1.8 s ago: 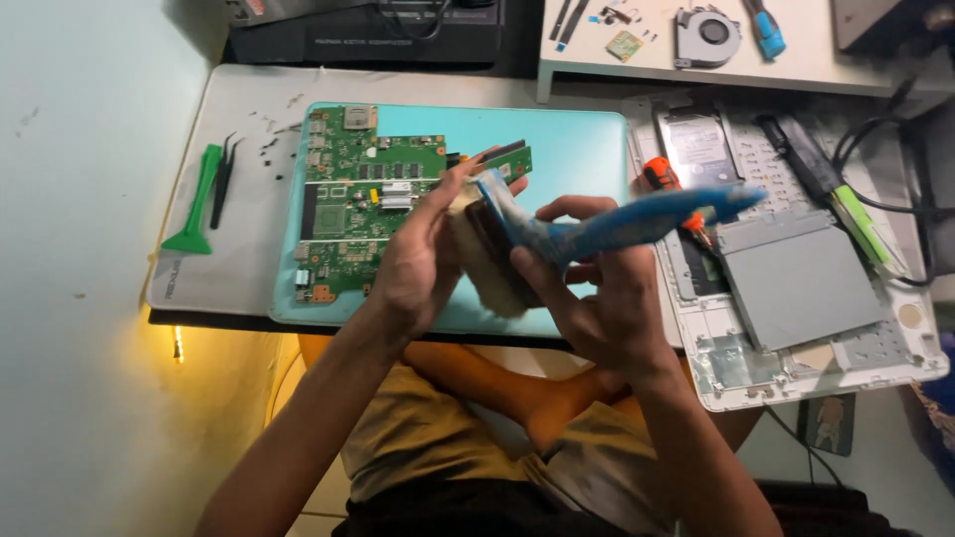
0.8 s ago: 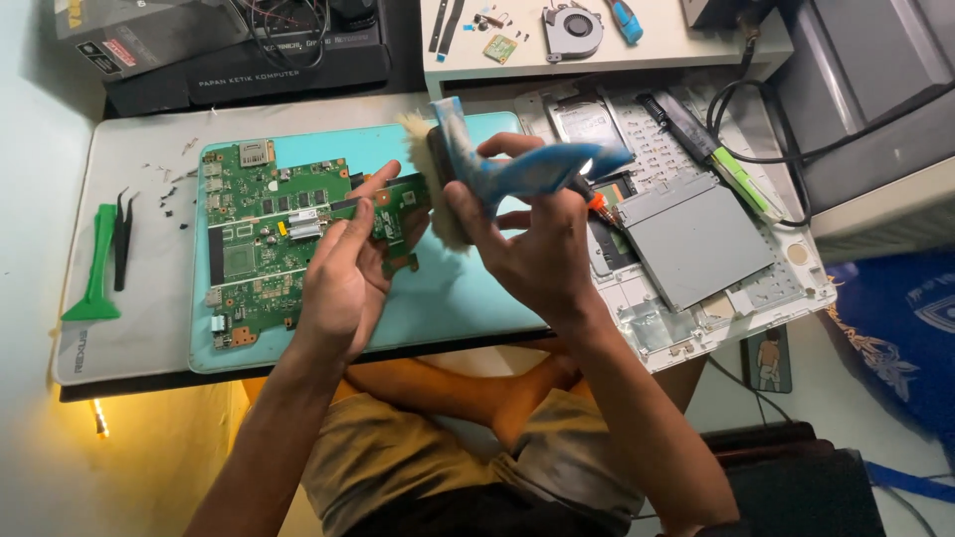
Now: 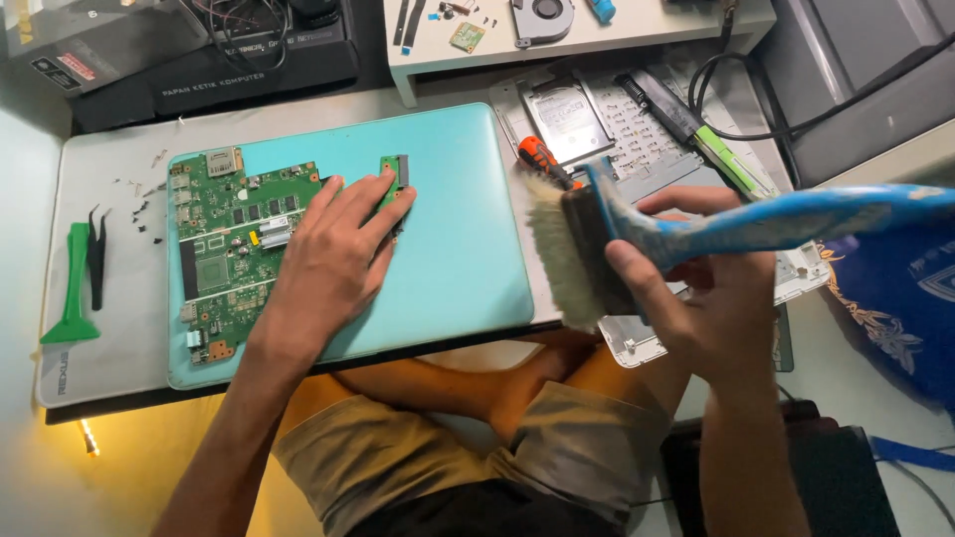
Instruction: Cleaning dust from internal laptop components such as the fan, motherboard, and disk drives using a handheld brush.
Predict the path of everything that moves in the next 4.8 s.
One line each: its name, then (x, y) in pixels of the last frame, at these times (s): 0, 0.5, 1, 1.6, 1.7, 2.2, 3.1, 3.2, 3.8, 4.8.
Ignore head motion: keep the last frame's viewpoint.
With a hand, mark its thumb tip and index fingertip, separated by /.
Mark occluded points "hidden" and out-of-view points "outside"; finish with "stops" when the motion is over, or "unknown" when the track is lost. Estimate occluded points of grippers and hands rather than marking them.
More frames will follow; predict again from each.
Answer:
wide brush with blue handle: (645, 239) (715, 266) (881, 302) (902, 313) (921, 311) (830, 291) (811, 287) (676, 304) (779, 221) (707, 234)
small green connector board: (392, 182) (395, 209) stops
flat gray optical drive: (664, 182) (664, 182) (664, 182) (712, 220) (706, 210) (654, 184) (622, 202) (633, 209) (615, 242) (547, 222)
left hand: (390, 242)/(411, 188) (502, 213)/(505, 186) (670, 316)/(682, 174) (698, 296)/(690, 158) (678, 273)/(661, 148) (598, 207)/(641, 150) (557, 198)/(618, 189) (602, 252)/(631, 275) (576, 266)/(588, 212) (573, 209)/(622, 196)
right hand: (619, 252)/(651, 202) (693, 275)/(721, 235) (867, 311)/(913, 285) (890, 321)/(933, 299) (909, 324)/(952, 299) (820, 302)/(862, 271) (756, 278)/(821, 262) (637, 296)/(686, 267) (736, 209)/(786, 186) (669, 235)/(715, 198)

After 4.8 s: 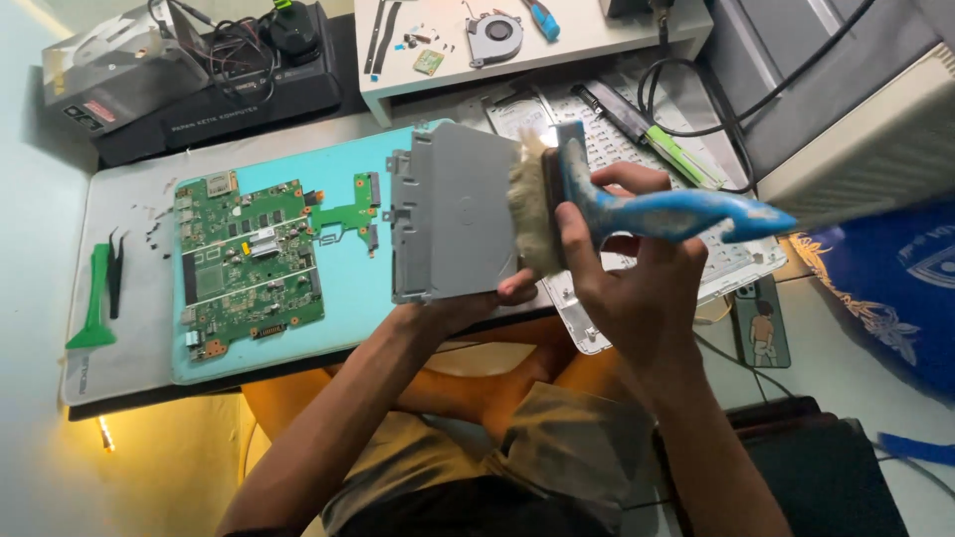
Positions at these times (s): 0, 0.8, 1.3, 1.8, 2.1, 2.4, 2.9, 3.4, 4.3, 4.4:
wide brush with blue handle: (597, 209) (537, 244) (697, 206) (620, 228) (545, 374) (579, 261) (516, 318) (829, 238) (799, 294) (800, 293)
flat gray optical drive: (463, 212) (472, 197) (493, 204) (490, 194) (467, 190) (447, 221) (433, 202) (610, 196) (591, 202) (591, 202)
left hand: (495, 200)/(551, 187) (495, 260)/(559, 223) (522, 233)/(544, 240) (471, 264)/(535, 228) (483, 207)/(515, 224) (474, 209)/(522, 200) (425, 241)/(483, 188) (589, 159)/(595, 160) (541, 112)/(540, 106) (540, 154)/(514, 90)
right hand: (565, 213)/(598, 174) (529, 267)/(537, 243) (654, 205)/(719, 176) (586, 230)/(629, 205) (523, 390)/(520, 339) (550, 283)/(590, 230) (496, 340)/(506, 295) (822, 249)/(866, 220) (803, 298)/(830, 270) (801, 301)/(834, 269)

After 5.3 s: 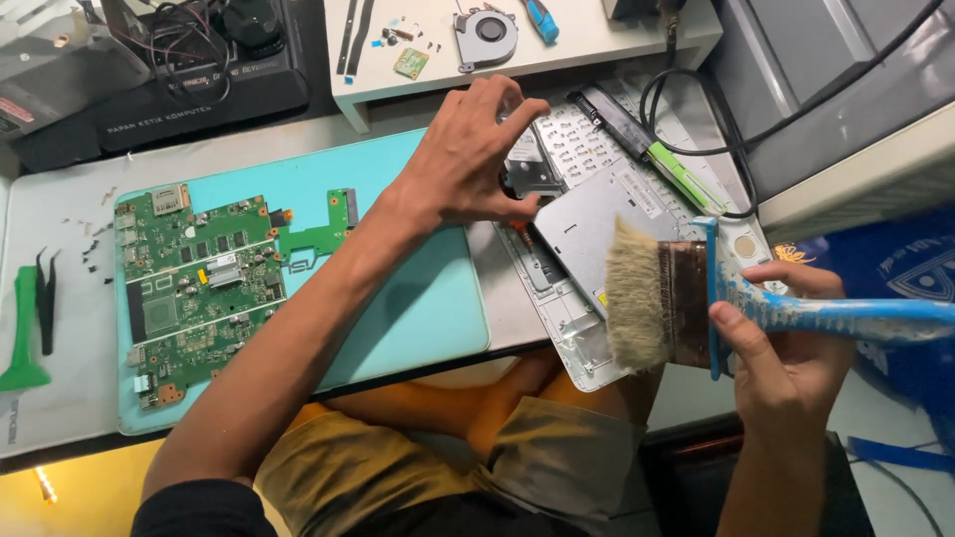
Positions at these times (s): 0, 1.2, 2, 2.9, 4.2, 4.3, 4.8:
wide brush with blue handle: (731, 301) (554, 296) (676, 347) (614, 331) (559, 265) (512, 303) (574, 346)
hard drive in metal caddy: (525, 158) (106, 363) (302, 486) (453, 384) (374, 349) (389, 330) (244, 427)
left hand: (531, 196)/(541, 107) (381, 189)/(491, 193) (436, 267)/(517, 259) (458, 274)/(470, 209) (340, 256)/(475, 216) (365, 245)/(436, 226) (184, 321)/(339, 316)
right hand: (723, 318)/(756, 280) (533, 320)/(566, 265) (640, 366)/(717, 349) (603, 342)/(622, 304) (528, 263)/(569, 233) (485, 298)/(498, 271) (581, 360)/(576, 311)

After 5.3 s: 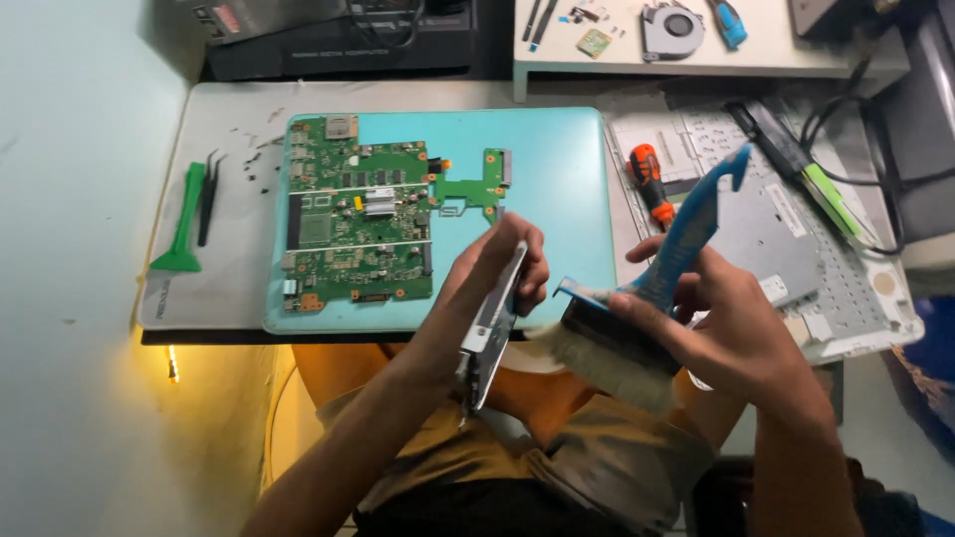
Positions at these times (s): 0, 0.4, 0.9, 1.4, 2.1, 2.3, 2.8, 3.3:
wide brush with blue handle: (645, 298) (694, 443) (724, 442) (625, 291) (286, 374) (243, 398) (270, 371) (260, 376)
hard drive in metal caddy: (492, 328) (711, 206) (739, 246) (731, 229) stops
green laptop motherboard: (358, 213) (358, 213) (358, 213) (358, 213) (358, 213) (358, 213) (362, 211) (335, 202)
left hand: (499, 228)/(540, 263) (797, 165)/(720, 178) (817, 183)/(746, 158) (566, 336)/(572, 289) (235, 396)/(263, 365) (242, 402)/(268, 375) (264, 379)/(287, 360) (218, 407)/(241, 388)
right hand: (620, 312)/(633, 263) (669, 455)/(698, 453) (694, 459)/(698, 437) (632, 297)/(640, 253) (415, 307)/(382, 157) (387, 310)/(336, 164) (396, 312)/(350, 162) (379, 293)/(334, 148)

